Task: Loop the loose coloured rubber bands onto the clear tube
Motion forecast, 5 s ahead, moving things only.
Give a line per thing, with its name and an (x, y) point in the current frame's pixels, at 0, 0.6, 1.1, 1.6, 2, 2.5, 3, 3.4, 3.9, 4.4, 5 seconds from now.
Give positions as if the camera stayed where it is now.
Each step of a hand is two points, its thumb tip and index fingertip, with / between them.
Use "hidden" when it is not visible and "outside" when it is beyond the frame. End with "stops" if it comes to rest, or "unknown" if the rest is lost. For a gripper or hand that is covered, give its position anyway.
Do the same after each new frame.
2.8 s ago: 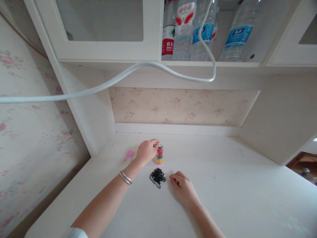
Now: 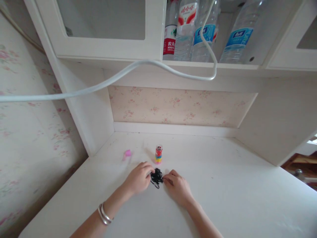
small black rubber band: hidden (162, 177) (163, 177) (169, 161) (159, 145) hidden hidden hidden hidden hidden hidden
small black rubber band: hidden hidden hidden (148, 176) (149, 177) (147, 172) (158, 146) (162, 148) hidden hidden hidden
small black rubber band: hidden hidden hidden (162, 184) (162, 184) (162, 184) (164, 184) (164, 184) (165, 184) (165, 162) (160, 144)
small black rubber band: hidden hidden hidden hidden hidden hidden hidden hidden hidden (147, 177) (142, 166)
left hand: (149, 174)/(155, 173) (153, 182)/(156, 181) (153, 182)/(154, 183) (149, 179)/(150, 179) (148, 178)/(148, 181) (146, 170)/(147, 174) (156, 145)/(157, 146) (161, 145)/(161, 148) (156, 145)/(158, 145) (148, 179)/(148, 178) (144, 173)/(146, 175)
right hand: (166, 179)/(162, 180) (165, 179)/(162, 182) (166, 179)/(163, 181) (172, 163)/(171, 165) (163, 145)/(162, 146) (165, 149)/(162, 152) (167, 184)/(163, 184) (168, 184)/(165, 186) (169, 183)/(165, 186) (168, 162)/(167, 164) (163, 143)/(161, 144)

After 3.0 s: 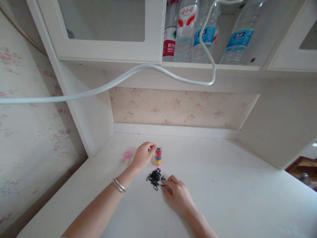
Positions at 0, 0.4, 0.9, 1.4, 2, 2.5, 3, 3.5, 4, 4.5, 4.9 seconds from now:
small black rubber band: (162, 186) (163, 186) (164, 186) (164, 164) (159, 146) (159, 148) hidden hidden hidden hidden hidden
small black rubber band: hidden hidden hidden (146, 178) (141, 167) (141, 167) (141, 167) (142, 167) (142, 167) (149, 158) (159, 147)
left hand: (156, 146)/(156, 148) (160, 147)/(161, 149) (155, 146)/(157, 147) (147, 180)/(147, 180) (143, 174)/(145, 176) (143, 174)/(144, 176) (143, 173)/(144, 176) (143, 173)/(143, 177) (143, 173)/(144, 177) (147, 156)/(148, 157) (157, 145)/(159, 146)
right hand: (166, 186)/(162, 186) (167, 186)/(164, 188) (168, 185)/(164, 188) (167, 163)/(166, 165) (162, 145)/(161, 146) (162, 145)/(160, 147) (168, 164)/(166, 166) (165, 182)/(163, 180) (167, 179)/(163, 180) stops

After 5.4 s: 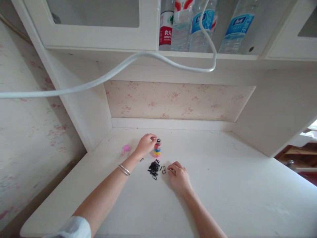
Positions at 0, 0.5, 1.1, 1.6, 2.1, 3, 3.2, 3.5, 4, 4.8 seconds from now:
small black rubber band: (164, 171) (164, 171) (164, 169) (164, 169) (164, 148) hidden hidden hidden hidden hidden
small black rubber band: (142, 159) (142, 159) (142, 159) (141, 159) (142, 161) (141, 162) (140, 163) (142, 157) (158, 140) (157, 140)
left hand: (156, 140)/(157, 138) (158, 140)/(157, 135) (147, 142)/(148, 141) (141, 161)/(141, 162) (140, 159)/(140, 161) (139, 159)/(139, 162) (139, 159)/(141, 161) (141, 154)/(142, 155) (156, 136)/(157, 137) (154, 138)/(156, 139)
right hand: (171, 171)/(167, 171) (171, 171)/(167, 171) (167, 173)/(165, 171) (168, 169)/(166, 171) (167, 149)/(165, 150) (165, 149)/(163, 150) (165, 169)/(164, 165) (165, 171)/(163, 170) (168, 169)/(166, 172) (167, 170)/(164, 168)

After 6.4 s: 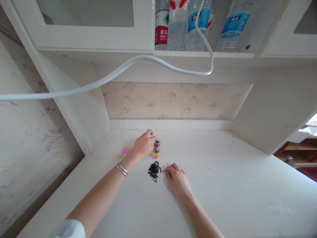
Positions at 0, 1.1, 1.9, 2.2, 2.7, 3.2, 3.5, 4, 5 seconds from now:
small black rubber band: (163, 171) (158, 140) hidden hidden hidden hidden hidden hidden hidden
small black rubber band: hidden hidden (160, 168) (161, 168) (163, 165) (159, 140) (156, 140) (154, 142) hidden
small black rubber band: hidden hidden hidden hidden hidden hidden hidden (148, 165) (149, 154)
left hand: (150, 142)/(157, 142) (148, 173)/(150, 175) (147, 163)/(149, 166) (149, 163)/(151, 165) (148, 166)/(150, 167) (148, 168)/(150, 165) (147, 165)/(150, 164) (147, 165)/(150, 167) (149, 154)/(151, 154)
right hand: (168, 170)/(166, 173) (159, 140)/(157, 141) (162, 171)/(161, 170) (164, 170)/(162, 173) (168, 165)/(165, 167) (162, 140)/(161, 141) (159, 140)/(157, 141) (157, 141)/(156, 144) (172, 162)/(170, 168)

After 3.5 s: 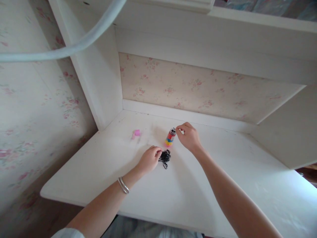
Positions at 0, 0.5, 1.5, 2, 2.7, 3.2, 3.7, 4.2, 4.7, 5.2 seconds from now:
small black rubber band: hidden (162, 152) (166, 142) (177, 130) hidden hidden hidden hidden hidden hidden
left hand: (161, 151)/(164, 152) (162, 152)/(163, 154) (166, 142)/(167, 142) (176, 129)/(177, 129) (179, 125)/(177, 132) (180, 125)/(176, 134) (180, 124)/(176, 132) (165, 137)/(165, 141) (162, 161)/(163, 160) (162, 158)/(160, 159)
right hand: (178, 129)/(175, 130) (175, 130)/(173, 132) (188, 155)/(184, 159) (188, 162)/(185, 169) (187, 163)/(185, 170) (187, 163)/(185, 169) (186, 161)/(182, 166) (172, 156)/(168, 154) (174, 157)/(171, 159) (180, 157)/(177, 157)

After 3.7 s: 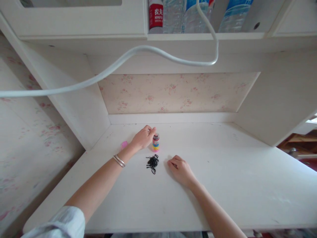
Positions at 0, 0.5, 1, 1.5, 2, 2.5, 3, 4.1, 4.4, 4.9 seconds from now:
small black rubber band: hidden hidden (156, 160) (159, 160) (161, 149) (155, 134) (154, 134) hidden hidden hidden
left hand: (155, 129)/(156, 136) (144, 144)/(147, 147) (147, 167)/(149, 166) (146, 164)/(146, 166) (145, 166)/(149, 165) (144, 166)/(149, 161) (145, 167)/(148, 163) (143, 161)/(146, 163) stops
right hand: (170, 162)/(168, 168) (157, 161)/(154, 159) (158, 161)/(157, 163) (162, 160)/(162, 160) (164, 150)/(163, 151) (157, 133)/(156, 134) (157, 133)/(154, 135) (154, 133)/(154, 137) (157, 135)/(154, 132) (163, 158)/(160, 156)

